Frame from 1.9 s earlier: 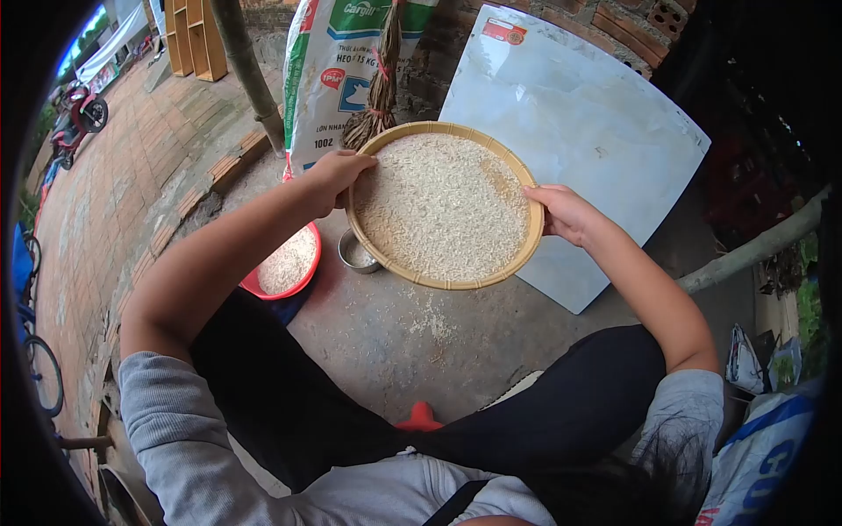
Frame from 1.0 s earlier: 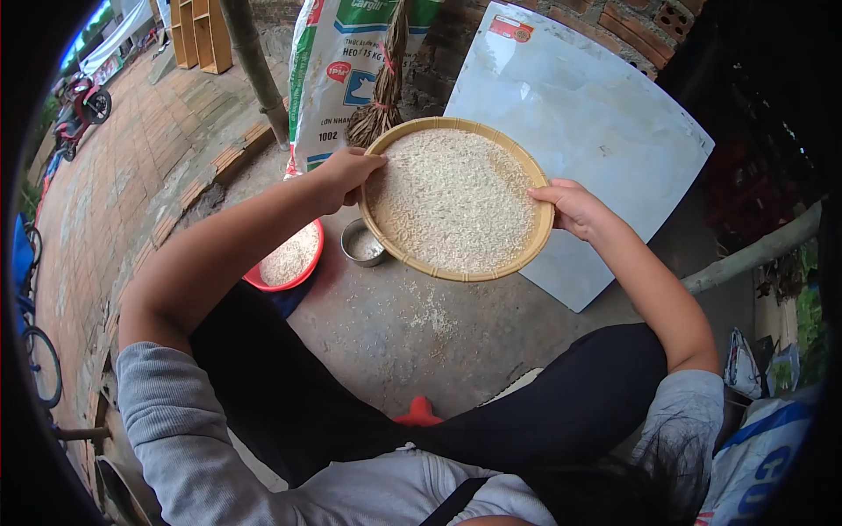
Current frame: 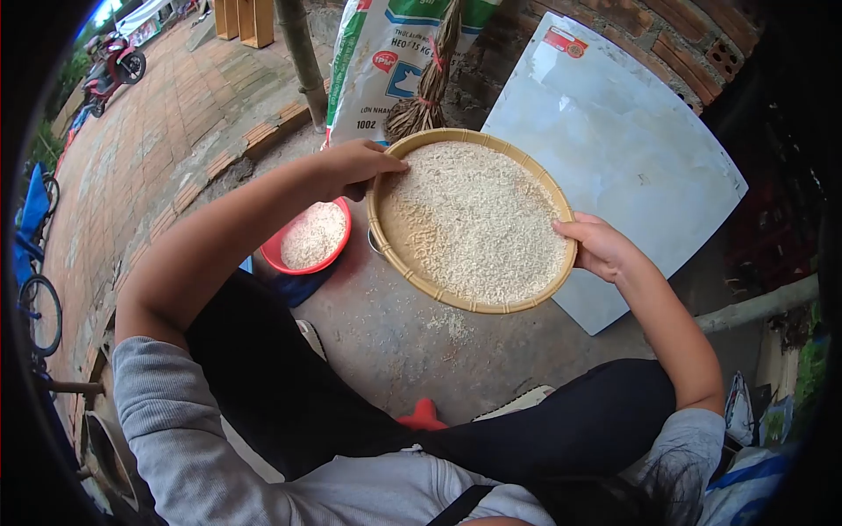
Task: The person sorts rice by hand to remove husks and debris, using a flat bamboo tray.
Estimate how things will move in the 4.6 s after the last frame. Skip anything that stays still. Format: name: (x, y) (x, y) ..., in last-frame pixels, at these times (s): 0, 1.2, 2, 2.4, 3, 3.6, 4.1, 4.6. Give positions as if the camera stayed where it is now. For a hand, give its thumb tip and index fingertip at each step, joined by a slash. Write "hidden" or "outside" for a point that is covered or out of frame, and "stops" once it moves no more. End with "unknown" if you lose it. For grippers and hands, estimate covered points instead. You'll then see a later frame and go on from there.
round bamboo tray of rice: (472, 220) (387, 196) (437, 203) (445, 209) (423, 197) (445, 200) (460, 203) (458, 218)
left hand: (405, 166)/(400, 174) (320, 167)/(323, 175) (368, 174)/(368, 178) (377, 179)/(376, 182) (362, 156)/(360, 163) (378, 161)/(374, 167) (387, 166)/(386, 172) (391, 187)/(386, 192)
right hand: (558, 216)/(549, 222) (479, 172)/(472, 182) (510, 190)/(509, 199) (519, 199)/(516, 208) (511, 202)/(505, 211) (517, 197)/(509, 203) (535, 193)/(530, 199) (539, 215)/(536, 219)

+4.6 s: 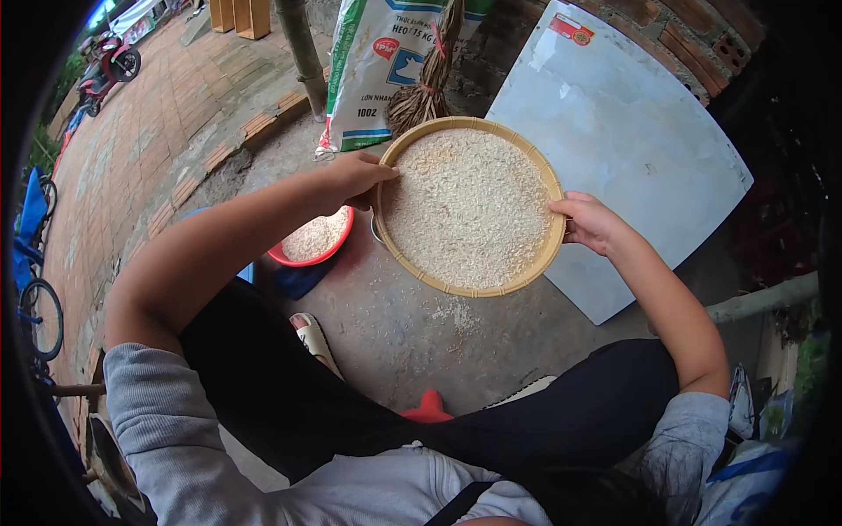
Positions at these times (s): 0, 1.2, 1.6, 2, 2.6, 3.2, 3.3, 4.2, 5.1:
round bamboo tray of rice: (468, 206) (440, 287) stops
left hand: (397, 174)/(392, 180) (392, 271)/(385, 269) (391, 279)/(387, 274) (406, 269)/(410, 265) (435, 321)/(435, 315) (434, 283)/(431, 278) (439, 307)/(439, 300) (430, 330)/(432, 325) (437, 306)/(435, 302)
right hand: (549, 203)/(545, 208) (488, 294)/(490, 292) (490, 296)/(492, 293) (489, 292)/(498, 280) (467, 277)/(473, 272) (467, 273)/(459, 276) (473, 275)/(464, 276) (474, 276)/(466, 278) (462, 276)/(456, 279)

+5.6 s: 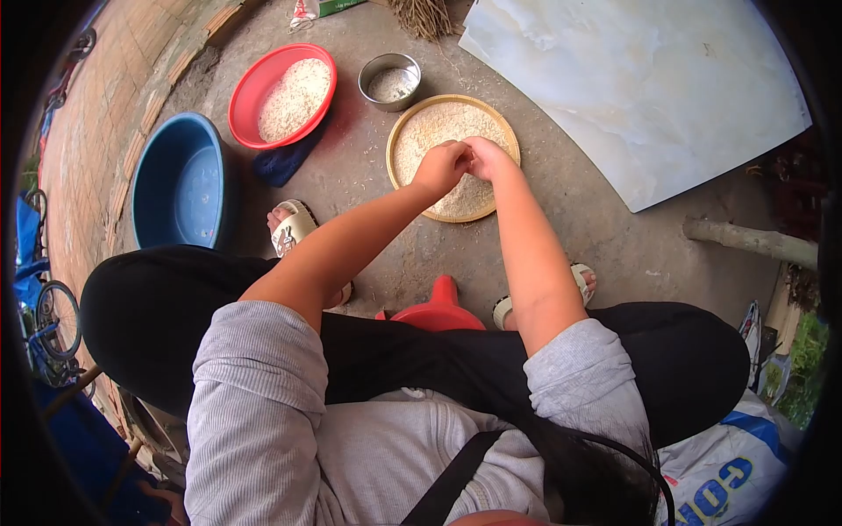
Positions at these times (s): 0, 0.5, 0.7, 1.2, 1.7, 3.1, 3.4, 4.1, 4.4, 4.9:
left hand: (467, 163)/(467, 156) (440, 158)/(439, 154) (427, 162)/(426, 156) (434, 167)/(434, 167) (462, 154)/(462, 150) (424, 169)/(431, 141) (424, 170)/(434, 141) (446, 145)/(447, 142) (441, 124)/(445, 124) (474, 70)/(491, 85)
right hand: (459, 144)/(454, 146) (463, 145)/(455, 150) (466, 144)/(457, 150) (468, 141)/(458, 148) (466, 140)/(460, 144) (395, 51)/(390, 62) (453, 69)/(447, 67) (466, 147)/(462, 138) (463, 140)/(463, 140) (525, 94)/(507, 95)

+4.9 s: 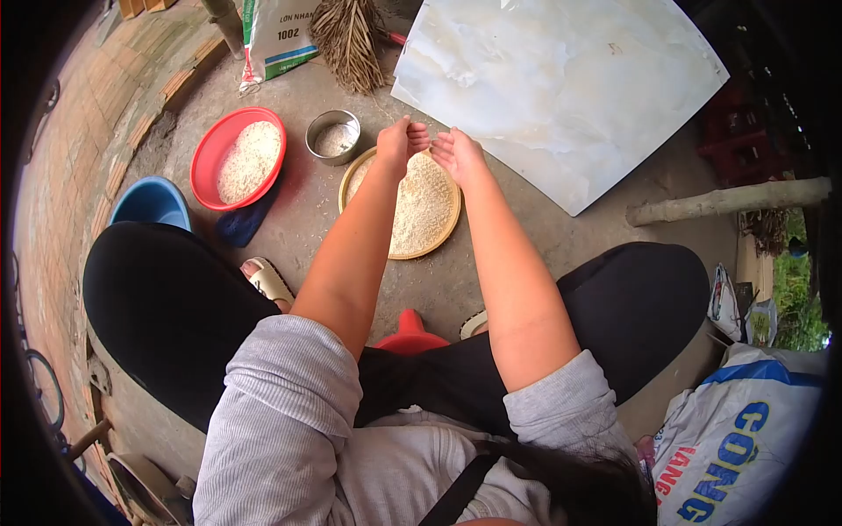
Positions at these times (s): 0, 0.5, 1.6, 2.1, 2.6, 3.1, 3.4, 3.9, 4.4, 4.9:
left hand: (406, 116)/(422, 127) (396, 198)/(397, 191) (427, 177)/(426, 175) (403, 193)/(403, 187) (427, 186)/(425, 181) (396, 186)/(397, 184) (398, 187)/(398, 183) (409, 181)/(408, 178) (379, 182)/(375, 164) (382, 193)/(374, 169)
right hand: (452, 130)/(437, 134) (448, 180)/(439, 179) (437, 185)/(425, 186) (427, 179)/(414, 187) (435, 176)/(418, 180) (430, 180)/(411, 184) (430, 180)/(410, 185) (430, 180)/(411, 186) (419, 170)/(411, 174) (347, 113)/(347, 111)

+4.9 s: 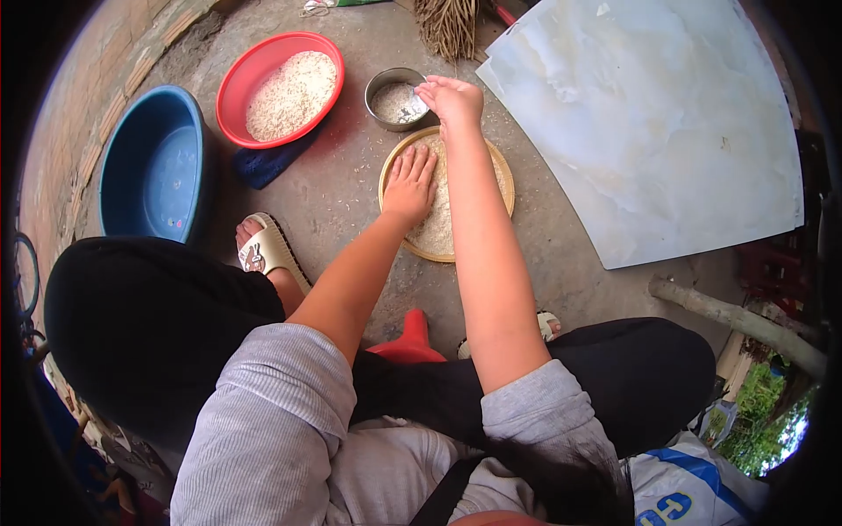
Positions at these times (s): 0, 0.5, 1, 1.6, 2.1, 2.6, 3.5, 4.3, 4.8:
round bamboo tray of rice: (447, 193) (447, 193) (467, 206) (672, 110) (570, 133) (605, 140) (593, 120) (617, 130) (582, 93)
left hand: (433, 183)/(433, 153) (433, 178)/(432, 155) (425, 165)/(417, 155) outside outside outside outside (599, 11)/(572, 11) outside
right hand: (429, 83)/(428, 79) (512, 137)/(509, 135) (524, 203)/(525, 214) (781, 166)/(752, 179) (718, 187)/(687, 198) (713, 163)/(688, 167) (708, 155)/(685, 163) (706, 140)/(691, 144) (693, 138)/(677, 136)

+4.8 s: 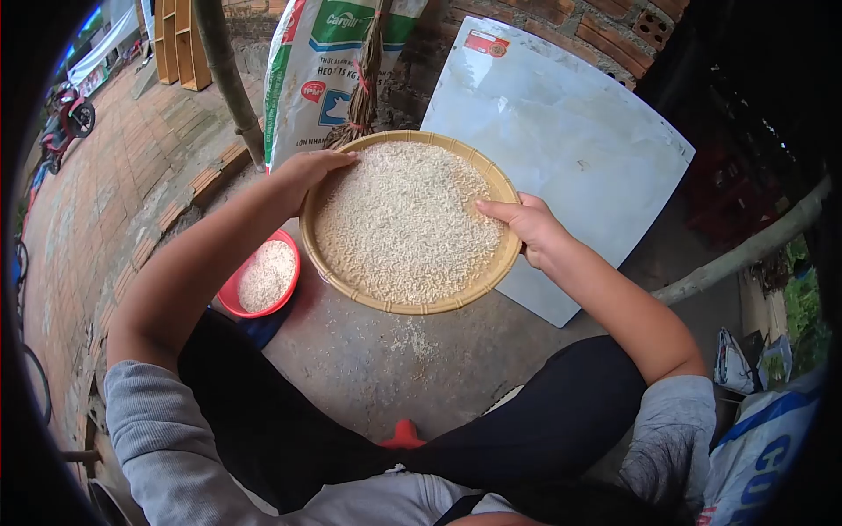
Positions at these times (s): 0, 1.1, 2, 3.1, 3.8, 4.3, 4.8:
round bamboo tray of rice: (412, 221) (439, 235) (425, 234) (427, 229) (432, 225) (417, 223) (436, 225)
left hand: (361, 162)/(365, 169) (367, 182)/(369, 191) (353, 179)/(354, 186) (359, 197)/(348, 194) (382, 200)/(352, 181) (370, 184)/(354, 186) (387, 197)/(369, 195)
right hand: (484, 200)/(487, 204) (495, 202)/(495, 210) (488, 209)/(496, 205) (481, 211)/(488, 195) (488, 209)/(498, 193) (487, 226)/(496, 205) (494, 219)/(500, 197)

